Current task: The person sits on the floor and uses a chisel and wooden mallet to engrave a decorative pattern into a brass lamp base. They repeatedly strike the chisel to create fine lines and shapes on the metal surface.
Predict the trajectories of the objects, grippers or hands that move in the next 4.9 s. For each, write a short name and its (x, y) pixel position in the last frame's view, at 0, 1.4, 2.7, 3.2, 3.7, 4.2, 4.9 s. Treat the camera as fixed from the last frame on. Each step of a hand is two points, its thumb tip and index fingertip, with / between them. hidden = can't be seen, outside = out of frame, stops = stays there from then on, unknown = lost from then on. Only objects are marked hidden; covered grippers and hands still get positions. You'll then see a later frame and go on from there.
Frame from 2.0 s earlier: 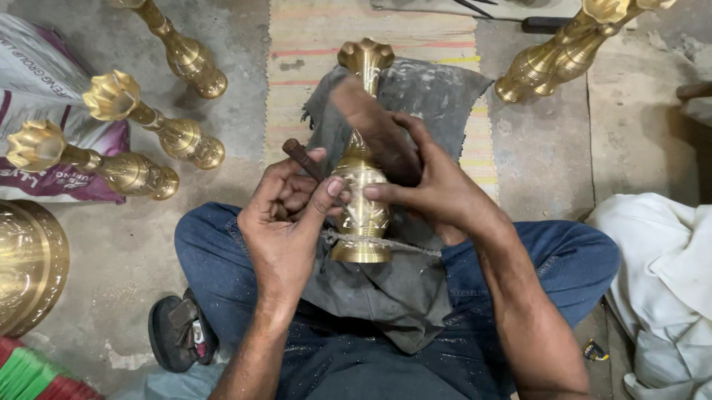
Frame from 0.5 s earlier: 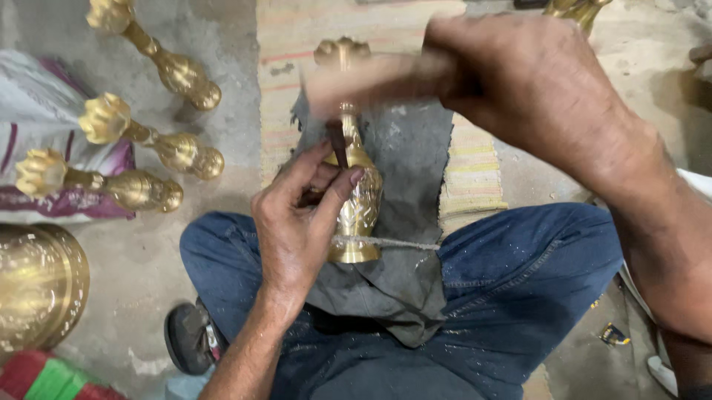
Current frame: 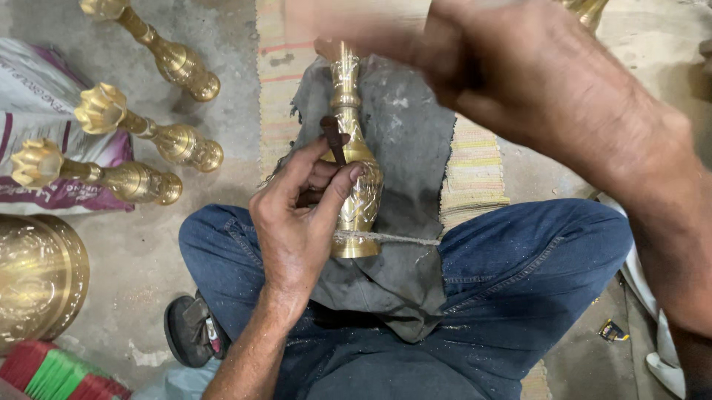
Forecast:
dark metal chisel: (335, 142) hidden (411, 177) (414, 171) (382, 141) (387, 136) (387, 137)
wooden block mallet: (384, 39) (330, 129) (529, 164) (529, 153) (432, 162) (464, 103) (459, 91)
left hand: (354, 171)/(332, 139) (342, 191)/(313, 194) (392, 208)/(408, 171) (396, 202)/(406, 167) (374, 176)/(378, 136) (383, 172)/(382, 139) (383, 173)/(381, 141)
right hand: (446, 84)/(455, 45) (420, 106)/(420, 70) (482, 162)/(506, 163) (488, 172)/(517, 155) (457, 193)/(468, 167) (491, 125)/(512, 86) (482, 129)/(497, 95)

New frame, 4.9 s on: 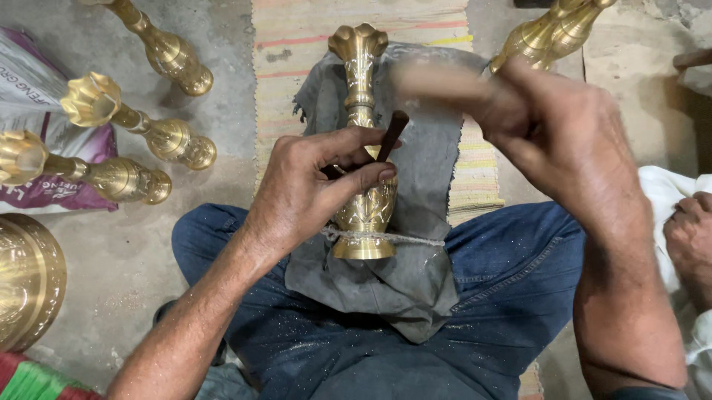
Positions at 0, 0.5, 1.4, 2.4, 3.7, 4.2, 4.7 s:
dark metal chisel: (390, 138) (397, 145) (411, 195) (402, 187) (326, 164) (358, 157) (360, 147)
wooden block mallet: (462, 94) (502, 98) (483, 202) (479, 194) (368, 104) (395, 106) (463, 24)
left hand: (387, 174)/(384, 142) (387, 181)/(393, 149) (395, 212)/(418, 186) (387, 207)/(409, 178) (345, 180)/(330, 161) (369, 185)/(352, 155) (366, 181)/(354, 147)
right hand: (483, 132)/(499, 99) (483, 135)/(512, 113) (490, 166)/(541, 169) (499, 155)/(522, 158) (410, 75)/(418, 47) (445, 117)/(453, 74) (469, 78)/(493, 86)

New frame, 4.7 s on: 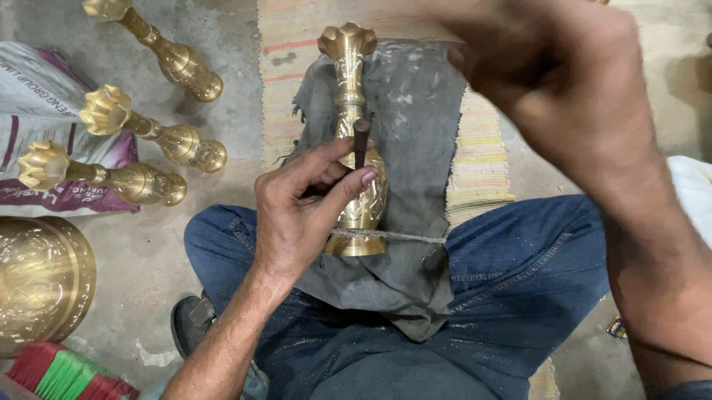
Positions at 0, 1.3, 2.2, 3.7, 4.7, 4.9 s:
dark metal chisel: (360, 146) (359, 147) (363, 157) (375, 151) stops
wooden block mallet: (456, 17) (467, 45) (393, 112) (474, 72) (419, 111) (423, 110)
left hand: (367, 179)/(355, 146) (368, 180)/(354, 143) (370, 181)/(359, 145) (373, 185)/(373, 146) (373, 183)/(370, 146) (370, 176)/(366, 138)
right hand: (466, 71)/(491, 78) (428, 90)/(447, 64) (449, 111)/(457, 78) (455, 120)/(466, 65) (463, 126)/(487, 96) (471, 125)/(488, 90)

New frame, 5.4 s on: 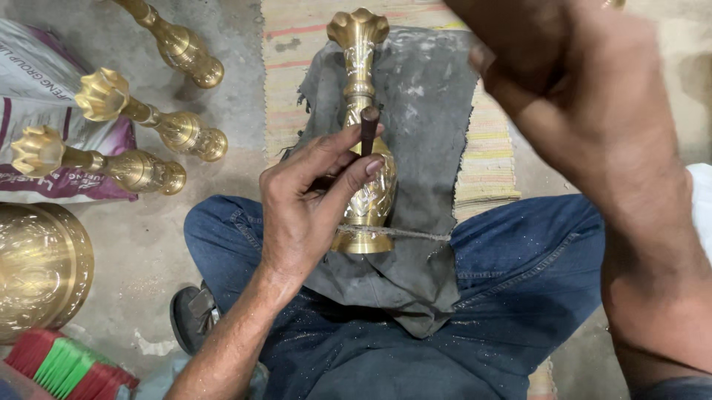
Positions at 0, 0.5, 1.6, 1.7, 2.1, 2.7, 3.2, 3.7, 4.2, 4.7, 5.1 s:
dark metal chisel: (368, 132) (366, 129) (376, 155) (378, 160) (384, 158) (371, 158) (314, 156) (302, 147) (302, 153) (302, 153) (312, 157)
wooden block mallet: (512, 31) (415, 87) (452, 101) (473, 94) (447, 86) (427, 105) (372, 126) (379, 120) (390, 119) (390, 128) (393, 125)
left hand: (372, 166)/(365, 126) (373, 164)/(363, 126) (374, 186)/(375, 149) (374, 188)/(380, 150) (378, 190)/(384, 153) (367, 183)/(355, 157) (319, 170)/(321, 168) (313, 164)/(313, 160) (313, 169)/(313, 162) (314, 170)/(310, 163) (318, 172)/(313, 165)
right hand: (491, 86)/(512, 37) (469, 98)/(495, 69) (486, 123)/(510, 81) (491, 121)/(519, 79) (487, 125)/(512, 107) (479, 111)/(493, 73) (365, 193)/(390, 100) (374, 193)/(396, 92) (377, 185)/(400, 94) (382, 179)/(395, 109) (374, 181)/(387, 105)

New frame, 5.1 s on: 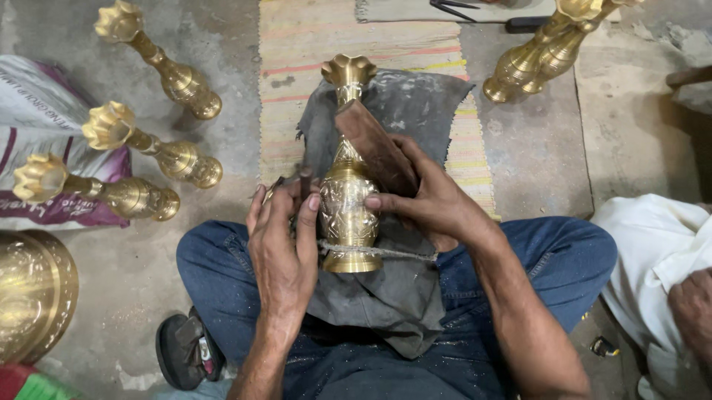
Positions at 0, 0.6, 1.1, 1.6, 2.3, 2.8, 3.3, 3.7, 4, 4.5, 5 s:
dark metal chisel: (305, 183) (308, 185) (295, 154) (353, 158) (335, 171) (354, 176) (349, 160) stops
wooden block mallet: (380, 153) (372, 150) (424, 134) (408, 136) (387, 185) (387, 129) (437, 79) (389, 118) (404, 82) (393, 113) (384, 134)
left hand: (310, 197)/(305, 191) (315, 200)/(309, 190) (319, 178)/(312, 159) (362, 178)/(350, 150) (355, 198)/(349, 178) (358, 198)/(347, 170) (357, 188)/(351, 164) stops
right hand: (364, 205)/(375, 136) (357, 209)/(380, 132) (411, 180)/(431, 152) (429, 174)/(428, 128) (406, 219)/(408, 181) (419, 159)/(414, 110) (414, 126)/(433, 114) (426, 139)/(431, 114) (418, 147)/(423, 108) (419, 149)/(427, 114) (416, 151)/(424, 117)

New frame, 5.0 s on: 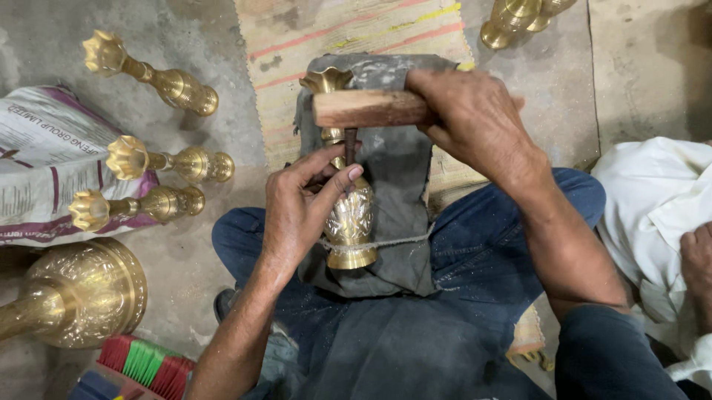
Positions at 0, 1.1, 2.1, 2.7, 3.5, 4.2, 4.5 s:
wooden block mallet: (378, 109) (380, 108) (385, 101) (389, 105) (408, 103) (451, 66) (415, 98)
left hand: (356, 172)/(348, 148) (352, 169)/(346, 144) (350, 177)/(343, 151) (358, 179)/(349, 155) (363, 164)/(367, 143) (362, 166)/(363, 143) (361, 166)/(361, 141)
right hand: (413, 121)/(416, 87) (417, 120)/(419, 91) (421, 120)/(418, 82) (425, 123)/(435, 92) (424, 128)/(437, 105) (429, 118)/(443, 109) (426, 131)/(437, 106)

